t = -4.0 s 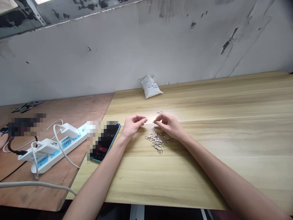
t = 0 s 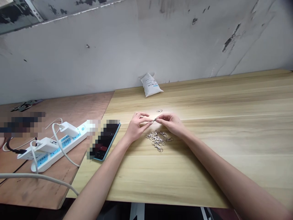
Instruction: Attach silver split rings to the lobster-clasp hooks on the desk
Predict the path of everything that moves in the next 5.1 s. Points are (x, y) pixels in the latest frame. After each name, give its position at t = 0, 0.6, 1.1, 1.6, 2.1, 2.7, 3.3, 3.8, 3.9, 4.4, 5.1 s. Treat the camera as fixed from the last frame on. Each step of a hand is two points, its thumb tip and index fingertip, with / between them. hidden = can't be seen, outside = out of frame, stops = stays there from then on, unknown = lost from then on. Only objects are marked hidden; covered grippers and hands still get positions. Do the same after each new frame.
silver split ring: (152, 121) (152, 121) (151, 121) (151, 121) (151, 121) (153, 121) (152, 122) (152, 122) (156, 126) stops
left hand: (151, 123)/(154, 122) (151, 122)/(153, 121) (148, 120)/(149, 121) (149, 123)/(150, 121) (149, 121)/(151, 121) (152, 124)/(153, 123) (151, 123)/(152, 124) (149, 122)/(149, 124) (146, 121)/(147, 122) stops
right hand: (156, 120)/(155, 122) (156, 121)/(155, 123) (156, 120)/(156, 122) (156, 120)/(156, 121) (156, 120)/(156, 121) (156, 118)/(155, 120) (155, 120)/(155, 122) (157, 119)/(158, 122) (157, 122)/(158, 125) (159, 119)/(159, 114) (158, 119)/(156, 113)

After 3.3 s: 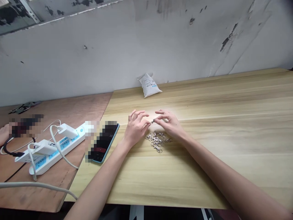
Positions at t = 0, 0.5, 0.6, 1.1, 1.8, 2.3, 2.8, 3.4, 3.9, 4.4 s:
silver lobster-clasp hook: (159, 111) (159, 111) (159, 111) (159, 111) hidden hidden (158, 120) (158, 118) (155, 119) (152, 123)
left hand: (150, 123)/(151, 125) (148, 123)/(148, 124) (145, 122)/(146, 122) (144, 122)/(145, 122) (145, 122)/(146, 120) (146, 123)/(146, 123) (149, 123)/(148, 124) (148, 123)/(148, 124) (149, 124)/(148, 125) (151, 125)/(150, 126)
right hand: (154, 120)/(154, 122) (156, 119)/(157, 122) (156, 123)/(157, 126) (159, 119)/(158, 114) (157, 119)/(155, 113) (158, 118)/(158, 119) (158, 120)/(158, 121) (160, 117)/(163, 122) (159, 118)/(157, 119) (155, 120)/(154, 121)

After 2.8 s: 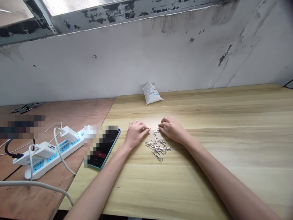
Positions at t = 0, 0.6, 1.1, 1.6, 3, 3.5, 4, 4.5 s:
silver lobster-clasp hook: (159, 127) (159, 125) (156, 126) (153, 130) (154, 127) (154, 130) stops
right hand: (159, 127)/(159, 128) (162, 124)/(164, 129) (160, 125)/(158, 127) (156, 127)/(155, 128) (156, 127)/(155, 129) (156, 130)/(156, 134) stops

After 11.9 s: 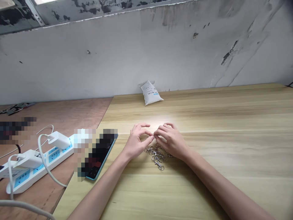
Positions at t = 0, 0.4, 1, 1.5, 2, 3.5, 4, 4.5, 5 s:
silver lobster-clasp hook: (154, 136) (153, 137) (153, 135) (151, 134) (152, 132) (158, 128) (162, 129) stops
silver lobster clasp with ring: hidden hidden hidden hidden (149, 150) (149, 150) (149, 150) (149, 150) (150, 144)
left hand: (153, 136)/(153, 137) (152, 138)/(153, 140) (149, 134)/(151, 135) (148, 133)/(150, 134) (147, 134)/(149, 135) (145, 132)/(145, 134) (147, 148)/(149, 146) (146, 151)/(147, 151) (149, 146)/(148, 147)
right hand: (156, 134)/(155, 138) (156, 136)/(156, 141) (154, 138)/(151, 130) (153, 136)/(153, 141) (162, 124)/(157, 125) (161, 130)/(162, 137) (167, 128)/(166, 127) (162, 135)/(159, 135) (151, 146)/(153, 150)

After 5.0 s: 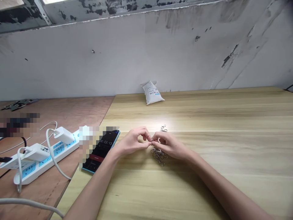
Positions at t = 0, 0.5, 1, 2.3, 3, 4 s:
silver lobster clasp with ring: (152, 141) (151, 140) (149, 132) (151, 132) (151, 135) (158, 135)
left hand: (150, 143)/(149, 144) (148, 139)/(151, 141) (146, 129)/(148, 130) (149, 130)/(150, 130) (146, 130)/(148, 130) (156, 145)/(156, 147)
right hand: (152, 143)/(154, 147) (155, 143)/(157, 146) (154, 137)/(152, 134) (152, 129)/(153, 139) (152, 135)/(155, 144) (161, 132)/(158, 135)

